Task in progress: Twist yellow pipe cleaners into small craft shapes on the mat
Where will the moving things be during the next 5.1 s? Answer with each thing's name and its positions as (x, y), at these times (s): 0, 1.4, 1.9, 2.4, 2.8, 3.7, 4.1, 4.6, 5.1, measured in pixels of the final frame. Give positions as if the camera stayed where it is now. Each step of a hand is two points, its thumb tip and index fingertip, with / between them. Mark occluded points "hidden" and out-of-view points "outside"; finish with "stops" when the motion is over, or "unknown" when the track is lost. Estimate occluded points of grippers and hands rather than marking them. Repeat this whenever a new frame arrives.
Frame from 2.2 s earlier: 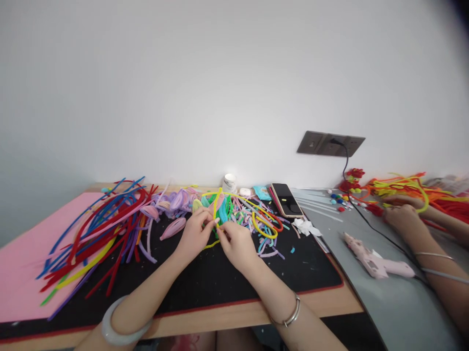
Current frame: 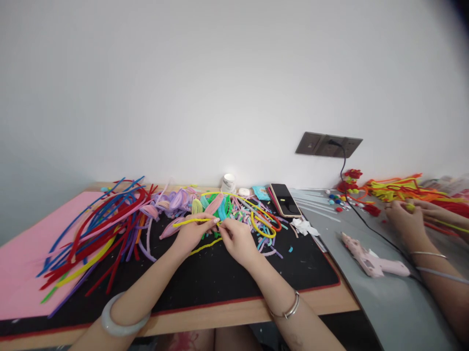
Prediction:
yellow pipe cleaner: (198, 220) (205, 229) (206, 232) (205, 233) (200, 228) (195, 227) (200, 233) (202, 236) (202, 236)
left hand: (217, 219)/(218, 223) (219, 224)/(216, 233) (220, 226)/(220, 232) (218, 227)/(217, 233) (216, 219)/(215, 226) (217, 219)/(212, 229) (223, 229)/(217, 236) stops
right hand: (222, 228)/(223, 237) (226, 222)/(229, 229) (229, 220)/(232, 227) (225, 224)/(227, 231) (226, 222)/(227, 225) (223, 222)/(224, 228) (226, 220)/(230, 228) (229, 221)/(231, 228) (229, 225)/(232, 233)

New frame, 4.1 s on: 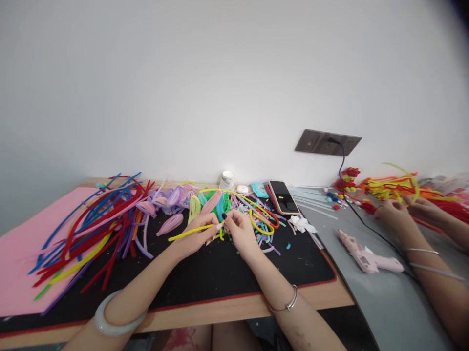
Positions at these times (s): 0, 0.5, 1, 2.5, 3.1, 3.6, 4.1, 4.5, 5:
yellow pipe cleaner: (198, 229) (200, 232) (201, 233) (192, 221) (195, 225) (198, 226) stops
left hand: (222, 226)/(215, 233) (221, 228)/(216, 236) (221, 224)/(214, 233) (214, 217)/(213, 223) (218, 222)/(215, 231) (220, 226)/(215, 234) (218, 221)/(215, 231) (217, 218)/(214, 229) (216, 216)/(215, 227)
right hand: (224, 216)/(228, 224) (227, 218)/(229, 225) (227, 222)/(230, 229) (217, 224)/(218, 231) (224, 216)/(227, 226) (224, 216)/(228, 225) (227, 219)/(230, 229) (223, 222)/(227, 231) (218, 222)/(223, 229)

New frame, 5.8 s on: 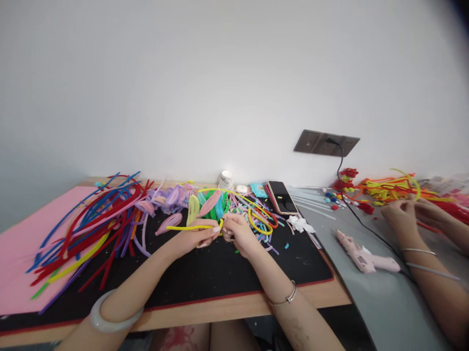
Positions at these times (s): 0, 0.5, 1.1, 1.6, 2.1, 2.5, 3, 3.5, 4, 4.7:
yellow pipe cleaner: (196, 228) (197, 214) (198, 219) (197, 223) (197, 226) (194, 226) (193, 214) (192, 214) (193, 219) (198, 221)
left hand: (220, 227)/(212, 239) (216, 217)/(214, 233) (220, 226)/(210, 238) (220, 225)/(211, 237) (220, 228)/(213, 238) (217, 221)/(211, 233) (215, 216)/(211, 227) (214, 216)/(212, 225) (214, 220)/(212, 228) (213, 224)/(212, 232)
right hand: (223, 225)/(230, 229) (220, 221)/(223, 229) (219, 224)/(227, 230) (222, 217)/(226, 225) (224, 219)/(227, 225) (222, 222)/(225, 230) (219, 224)/(217, 231) (217, 221)/(220, 231) (220, 225)/(220, 231) (221, 223)/(222, 228)

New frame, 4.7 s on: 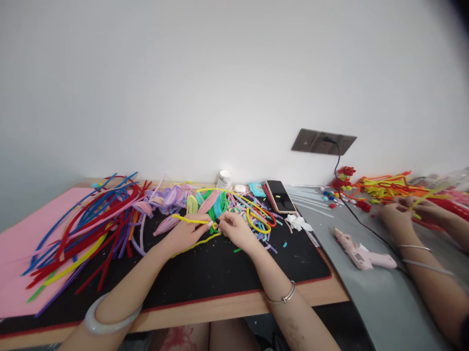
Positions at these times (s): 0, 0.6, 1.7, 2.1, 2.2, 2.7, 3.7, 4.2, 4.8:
left hand: (211, 224)/(210, 232) (211, 217)/(208, 227) (213, 223)/(201, 234) (214, 219)/(206, 231) (214, 220)/(208, 232) (214, 223)/(206, 234) (212, 217)/(203, 231) (212, 219)/(205, 231) (212, 222)/(201, 235)
right hand: (219, 223)/(220, 227) (225, 213)/(225, 222) (218, 228)/(221, 234) (219, 221)/(220, 230) (219, 223)/(218, 235) (216, 230)/(218, 239) (217, 226)/(224, 235) (217, 225)/(215, 234) (213, 232)/(219, 237)

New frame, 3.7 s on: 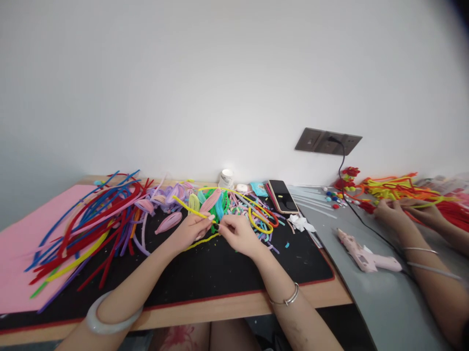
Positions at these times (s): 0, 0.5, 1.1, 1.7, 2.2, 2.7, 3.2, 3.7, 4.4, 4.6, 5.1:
yellow pipe cleaner: (196, 213) (194, 213) (199, 211) (194, 214) (197, 213) (196, 213) (197, 213) (196, 215) (193, 203) (197, 202) (205, 207)
right hand: (220, 225)/(226, 235) (219, 224)/(218, 234) (215, 231)/(221, 236) (218, 224)/(218, 236) (215, 226)/(223, 233) (219, 220)/(221, 227) (221, 221)/(224, 228) (222, 220)/(226, 227) (215, 221)/(210, 224) (213, 222)/(210, 223) (211, 226)/(209, 228)

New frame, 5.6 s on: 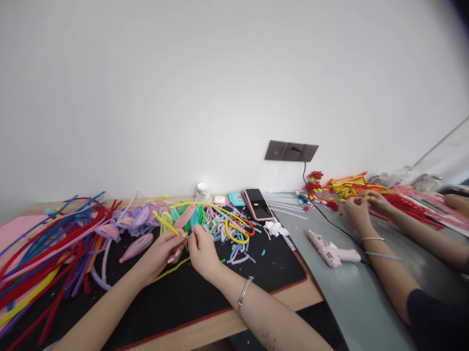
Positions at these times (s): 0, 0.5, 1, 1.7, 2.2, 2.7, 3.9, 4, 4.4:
yellow pipe cleaner: (169, 225) (187, 250) (192, 229) (196, 239) (216, 256) (210, 244) (204, 237) (204, 236) (202, 249)
yellow pipe cleaner: (170, 270) (170, 270) (170, 270) (169, 265) (168, 255) (182, 254) (173, 234) (178, 236) (164, 229)
left hand: (188, 234)/(180, 247) (188, 269)/(181, 274) (179, 237)/(181, 247) (184, 262)/(182, 260) (191, 235)/(190, 237) (200, 232)/(197, 231) (189, 229)/(190, 236) (192, 233)/(195, 240) (181, 225)/(185, 230)
right hand: (192, 234)/(190, 244) (189, 232)/(190, 240) (206, 221)/(209, 224) (210, 222)/(217, 225) (208, 227)/(213, 228) (203, 229)/(206, 234) (196, 242)/(195, 244) (196, 243)/(198, 247) (202, 235)/(203, 234)

